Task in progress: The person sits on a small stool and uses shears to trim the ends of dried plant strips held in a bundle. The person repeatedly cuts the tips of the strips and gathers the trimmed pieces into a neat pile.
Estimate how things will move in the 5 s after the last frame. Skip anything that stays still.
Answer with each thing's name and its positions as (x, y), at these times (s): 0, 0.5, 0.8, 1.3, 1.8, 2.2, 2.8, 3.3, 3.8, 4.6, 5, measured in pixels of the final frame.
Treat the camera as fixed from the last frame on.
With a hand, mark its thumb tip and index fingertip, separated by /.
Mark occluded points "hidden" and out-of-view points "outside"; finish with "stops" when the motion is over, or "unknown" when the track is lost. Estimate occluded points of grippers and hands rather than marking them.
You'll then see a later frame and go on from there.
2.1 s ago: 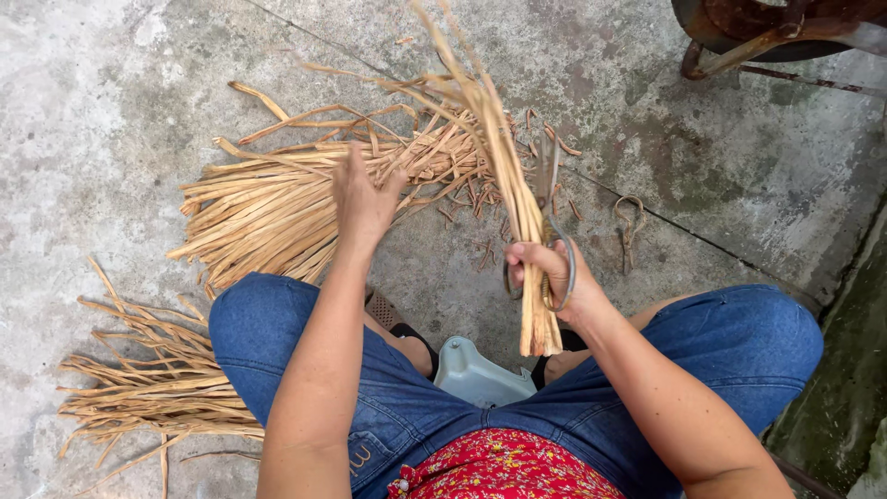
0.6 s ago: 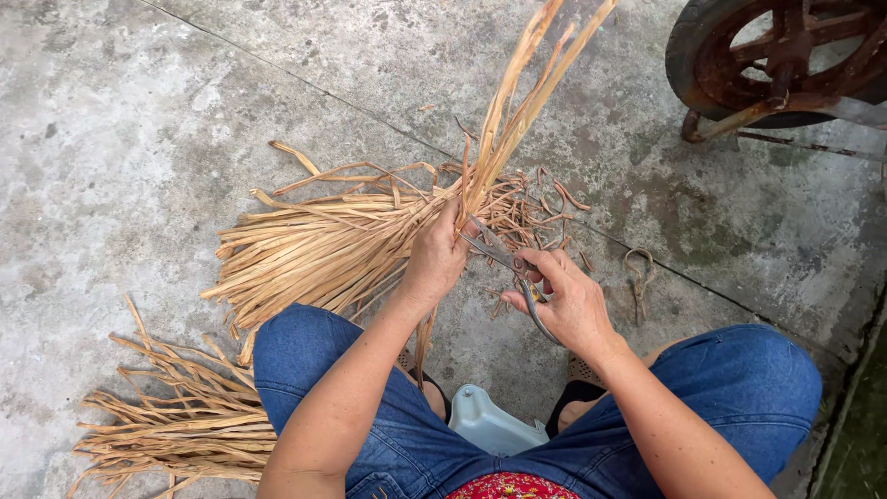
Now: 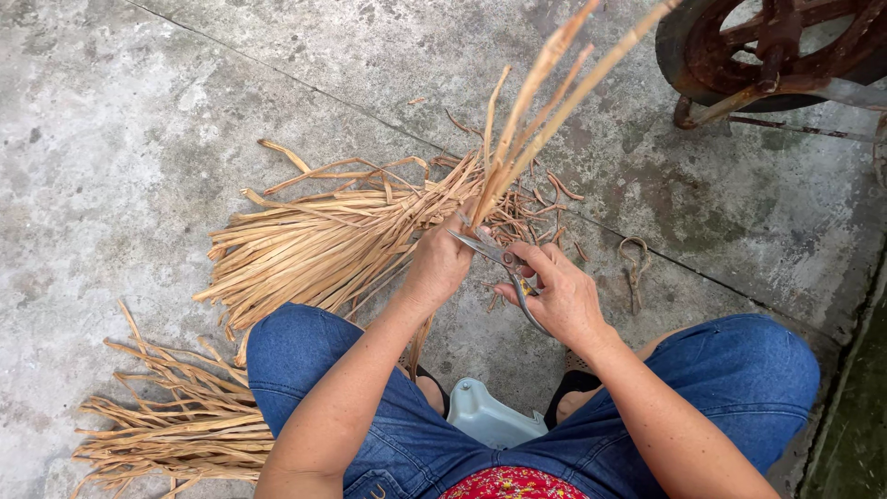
metal shears: (510, 266) (540, 262) (571, 241) (576, 234) (610, 246) (585, 244) (600, 234) (596, 247) (589, 246) (636, 230) (618, 234)
small bunch of dried plant strips: (478, 211) (467, 207) (468, 214) (497, 240) (461, 224) (451, 221) (451, 218) (445, 218) (437, 214) (444, 224) (447, 234)
left hand: (483, 227)/(472, 190) (464, 226)/(472, 221) (461, 235)/(469, 221) (478, 263)/(478, 236) (443, 250)/(440, 231) (440, 245)/(437, 221) (438, 245)/(438, 216) (434, 243)/(434, 212) (423, 237)/(424, 203) (435, 250)/(435, 220) (438, 256)/(439, 228)
right hand: (496, 293)/(510, 251) (515, 282)/(535, 241) (544, 262)/(570, 219) (551, 258)/(576, 224) (573, 248)/(598, 215) (555, 258)/(575, 227) (570, 246)/(583, 220) (565, 256)/(578, 227) (562, 266)/(567, 238) (600, 238)/(613, 219) (582, 245)/(598, 216)

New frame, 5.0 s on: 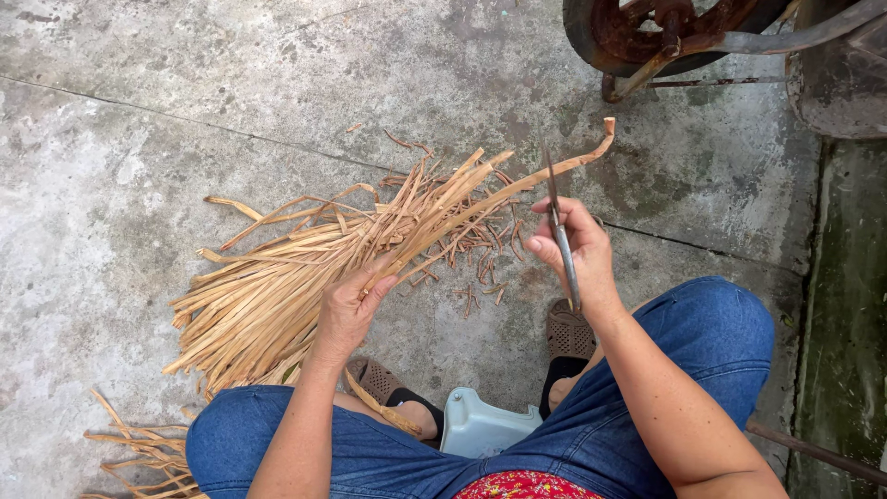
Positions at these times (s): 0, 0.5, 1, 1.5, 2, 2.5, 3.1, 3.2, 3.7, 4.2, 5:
metal shears: (559, 223) (523, 248) (526, 239) (510, 250) (521, 241) (539, 214) (458, 296) (467, 297) (552, 173) (589, 209) (675, 206)
small bunch of dried plant strips: (398, 256) (370, 257) (380, 261) (385, 269) (323, 271) (308, 280) (390, 238) (398, 230) (492, 210) outside hidden
left hand: (393, 280)/(389, 252) (373, 272)/(380, 258) (385, 281)/(386, 264) (394, 288)/(402, 271) (329, 273)/(344, 254) (305, 282)/(333, 265) (402, 239)/(415, 249) (412, 239)/(414, 236) (491, 283)/(491, 264) outside/(27, 498) (193, 366)/(163, 351)
right hand: (526, 241)/(537, 210) (499, 262)/(504, 232) (506, 263)/(509, 239) (491, 272)/(494, 247) (505, 247)/(501, 240) (526, 219)/(521, 217) (431, 328)/(434, 287) (436, 315)/(442, 279) (533, 190)/(533, 177) (567, 175)/(567, 170) (664, 168)/(650, 177)

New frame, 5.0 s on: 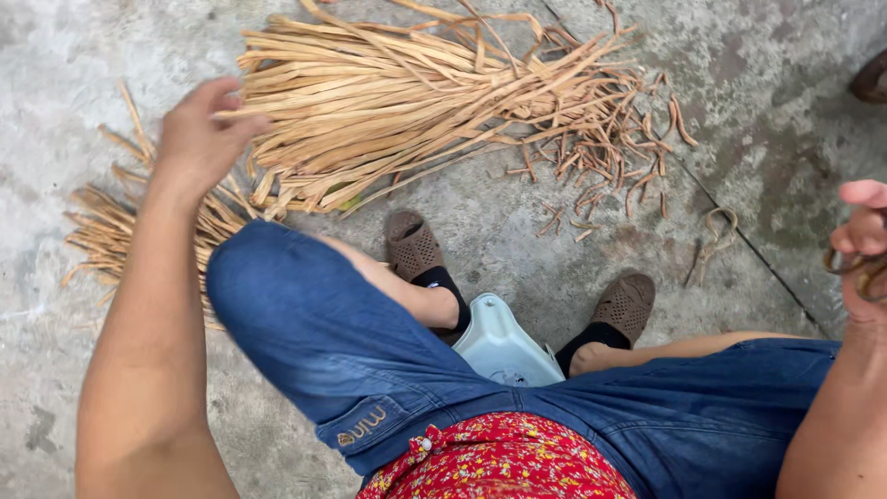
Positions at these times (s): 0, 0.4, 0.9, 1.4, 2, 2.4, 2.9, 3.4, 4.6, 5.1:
metal shears: (862, 266) outside outside outside outside (852, 225) (595, 199) (582, 220) (730, 212) (743, 200)
small bunch of wide dried plant strips: hidden hidden (449, 175) (493, 145) (466, 103) (478, 44) (538, 73) (529, 57) (594, 98) (587, 120)
left hand: (266, 133)/(239, 97) (427, 182)/(419, 136) (435, 179)/(442, 154) (511, 152)/(508, 139) (519, 121)/(513, 98) (503, 23)/(502, 16) (593, 61)/(595, 61) outside (627, 93)/(632, 7) (598, 141)/(618, 90)
right hand: outside/(863, 221) outside outside outside outside (794, 223)/(827, 199) (568, 235)/(612, 194) (559, 238)/(577, 201) (688, 212)/(710, 178) (701, 217)/(724, 179)

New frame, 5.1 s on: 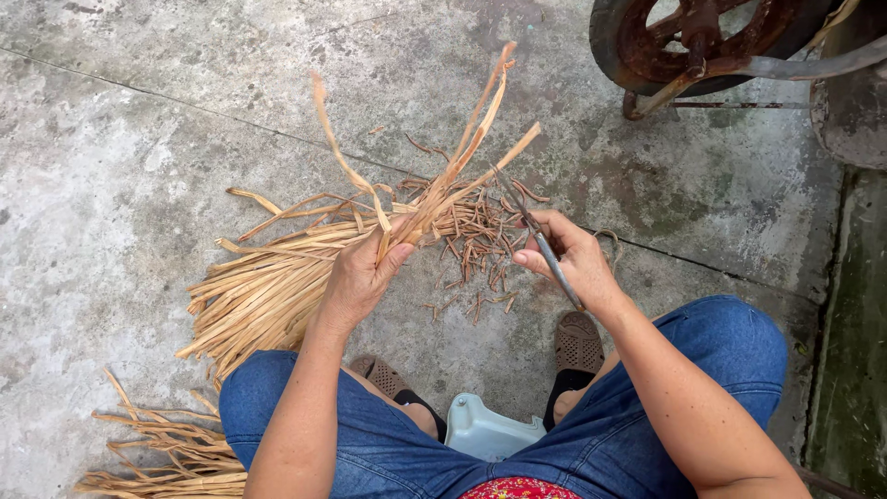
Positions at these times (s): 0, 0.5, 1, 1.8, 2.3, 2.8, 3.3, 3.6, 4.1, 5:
metal shears: (536, 233) (522, 245) (513, 247) (505, 252) (559, 216) (549, 229) (535, 231) (540, 227) (495, 263) (558, 205)
small bunch of wide dried plant strips: (398, 238) (399, 241) (398, 247) (416, 257) (399, 255) (372, 266) (317, 288) (319, 297) (344, 330) (242, 263)
left hand: (411, 247)/(408, 213) (416, 250)/(416, 217) (413, 247)/(414, 219) (432, 264)/(435, 244) (417, 270)/(421, 235) (390, 281)/(395, 251) (314, 293)/(333, 286) (313, 309)/(331, 309) (327, 344)/(367, 324) (73, 301)/(94, 247)
right hand: (515, 257)/(521, 225) (503, 271)/(514, 238) (498, 279)/(507, 238) (492, 286)/(502, 236) (533, 243)/(540, 207) (531, 249)/(534, 224) (529, 236)/(520, 223) (532, 240)/(519, 231) (491, 275)/(475, 261) (546, 204)/(536, 203)

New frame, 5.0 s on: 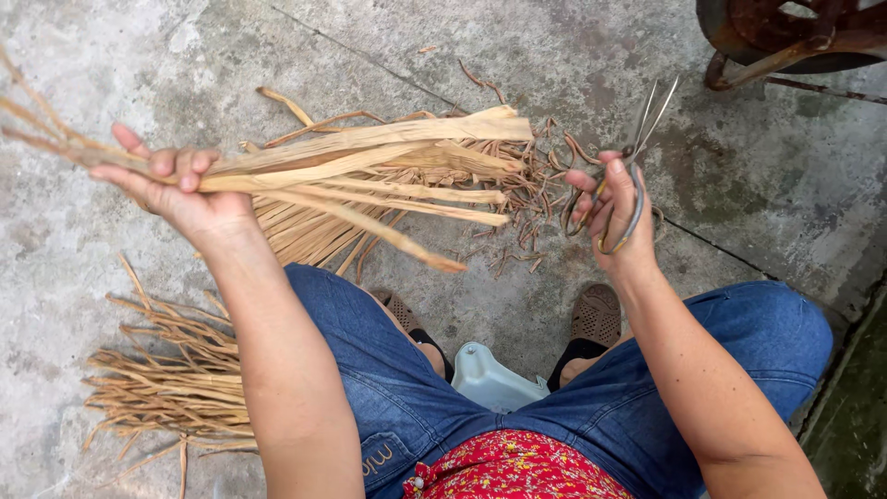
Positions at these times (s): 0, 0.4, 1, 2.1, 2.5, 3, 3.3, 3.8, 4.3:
metal shears: (626, 166) (514, 238) (540, 203) (554, 187) (552, 243) (475, 302) (496, 285) (549, 243) (525, 238)
small bunch of wide dried plant strips: (270, 171) (246, 176) (301, 161) (310, 161) (262, 153) (256, 160) (260, 165) (253, 175) (470, 180)
left hand: (94, 180)/(117, 125) (77, 199)/(99, 151) (151, 175)/(185, 148) (157, 164)/(195, 146) (115, 195)/(155, 175) (115, 198)/(151, 175) (115, 206)/(154, 188) (104, 187)/(142, 177) (477, 147)/(491, 156)
right hand: (614, 163)/(600, 159) (507, 252)/(501, 236) (510, 215)/(528, 179) (523, 210)/(541, 183) (528, 257)/(529, 232) (469, 311)/(460, 301) (470, 295)/(478, 273) (518, 237)/(537, 214) (492, 253)/(511, 206)

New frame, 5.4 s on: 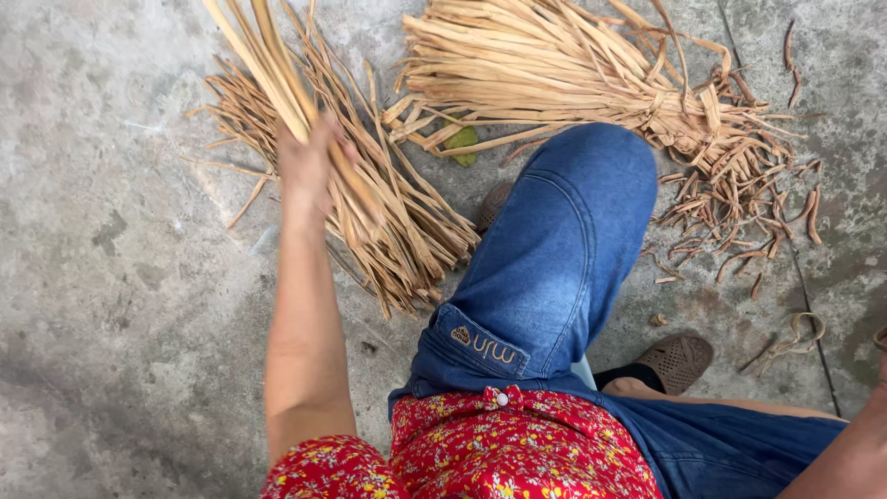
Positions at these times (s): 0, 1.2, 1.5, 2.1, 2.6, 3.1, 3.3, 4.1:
large tied bundle of dried plant strips: (603, 83) (603, 83) (603, 83) (666, 50) outside outside outside outside
left hand: (339, 120)/(321, 121) (639, 65)/(634, 65) (642, 116)/(655, 102) (658, 65)/(665, 29) outside (873, 69)/(878, 34) outside outside

